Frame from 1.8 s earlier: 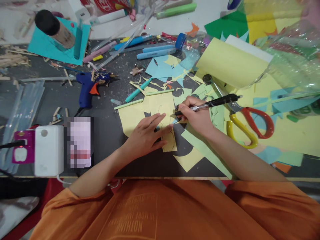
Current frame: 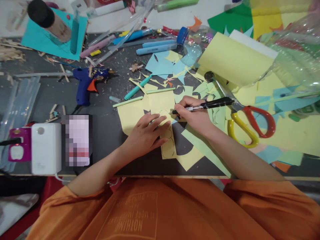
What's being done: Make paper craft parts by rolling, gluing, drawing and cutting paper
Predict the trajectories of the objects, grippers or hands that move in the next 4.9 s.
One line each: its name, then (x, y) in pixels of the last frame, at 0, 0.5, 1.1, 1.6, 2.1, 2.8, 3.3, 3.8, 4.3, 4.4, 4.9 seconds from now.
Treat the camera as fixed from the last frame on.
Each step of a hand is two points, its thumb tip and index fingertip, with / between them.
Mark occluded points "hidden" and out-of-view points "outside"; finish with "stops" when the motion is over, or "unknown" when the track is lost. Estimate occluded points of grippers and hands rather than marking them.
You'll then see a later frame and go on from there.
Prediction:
black marker pen: (203, 106) (203, 106) (203, 106) (201, 105) (213, 105) (194, 112) (179, 102) hidden hidden hidden (184, 108)
yellow paper strip with propeller outline: (167, 131) (167, 131) (166, 131) (166, 130) (166, 130) (165, 129) (164, 123) (156, 100) (153, 111) (152, 108) (129, 103)
left hand: (165, 139)/(169, 124) (164, 137)/(168, 127) (164, 137)/(168, 127) (164, 137)/(167, 127) (162, 130)/(165, 123) (162, 118)/(159, 110) (162, 113)/(157, 113) (142, 85)/(137, 89) (164, 108)/(163, 120) (163, 107)/(161, 122) (144, 99)/(148, 104)
right hand: (173, 104)/(185, 114) (174, 105)/(185, 114) (176, 108)/(187, 115) (176, 113)/(186, 119) (182, 98)/(187, 110) (183, 98)/(178, 88) (184, 98)/(173, 90) (175, 112)/(177, 101) (171, 117)/(175, 100) (173, 115)/(177, 101) (218, 94)/(212, 99)

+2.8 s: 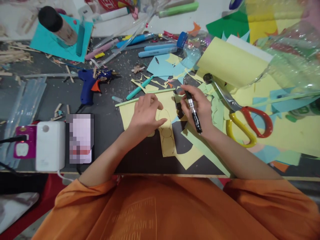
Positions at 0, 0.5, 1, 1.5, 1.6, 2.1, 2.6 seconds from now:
black marker pen: (193, 111) (179, 102) hidden hidden hidden (184, 108) (184, 108)
yellow paper strip with propeller outline: (166, 129) (165, 122) (157, 100) (154, 110) (153, 108) (131, 102) (138, 109)
left hand: (163, 118)/(160, 110) (162, 112)/(158, 113) (143, 86)/(139, 89) (165, 108)/(163, 119) (163, 106)/(161, 121) (145, 99)/(149, 104) (154, 106)/(164, 115)
right hand: (183, 98)/(178, 88) (184, 98)/(173, 91) (175, 112)/(177, 101) (171, 116)/(175, 100) (173, 114)/(177, 101) (215, 93)/(210, 99) (238, 128)/(242, 111)

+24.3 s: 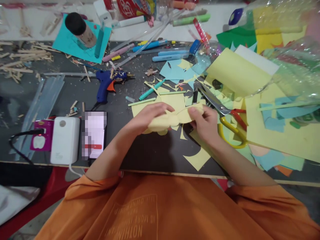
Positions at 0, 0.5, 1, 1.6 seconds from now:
yellow paper strip with propeller outline: (175, 118) (172, 114) (162, 116) (150, 112)
left hand: (171, 105)/(170, 114) (174, 111)/(172, 124) (178, 113)/(174, 127) (165, 108)/(170, 122)
right hand: (188, 108)/(192, 121) (189, 111)/(190, 122) (187, 114)/(188, 121) (199, 116)/(194, 114)

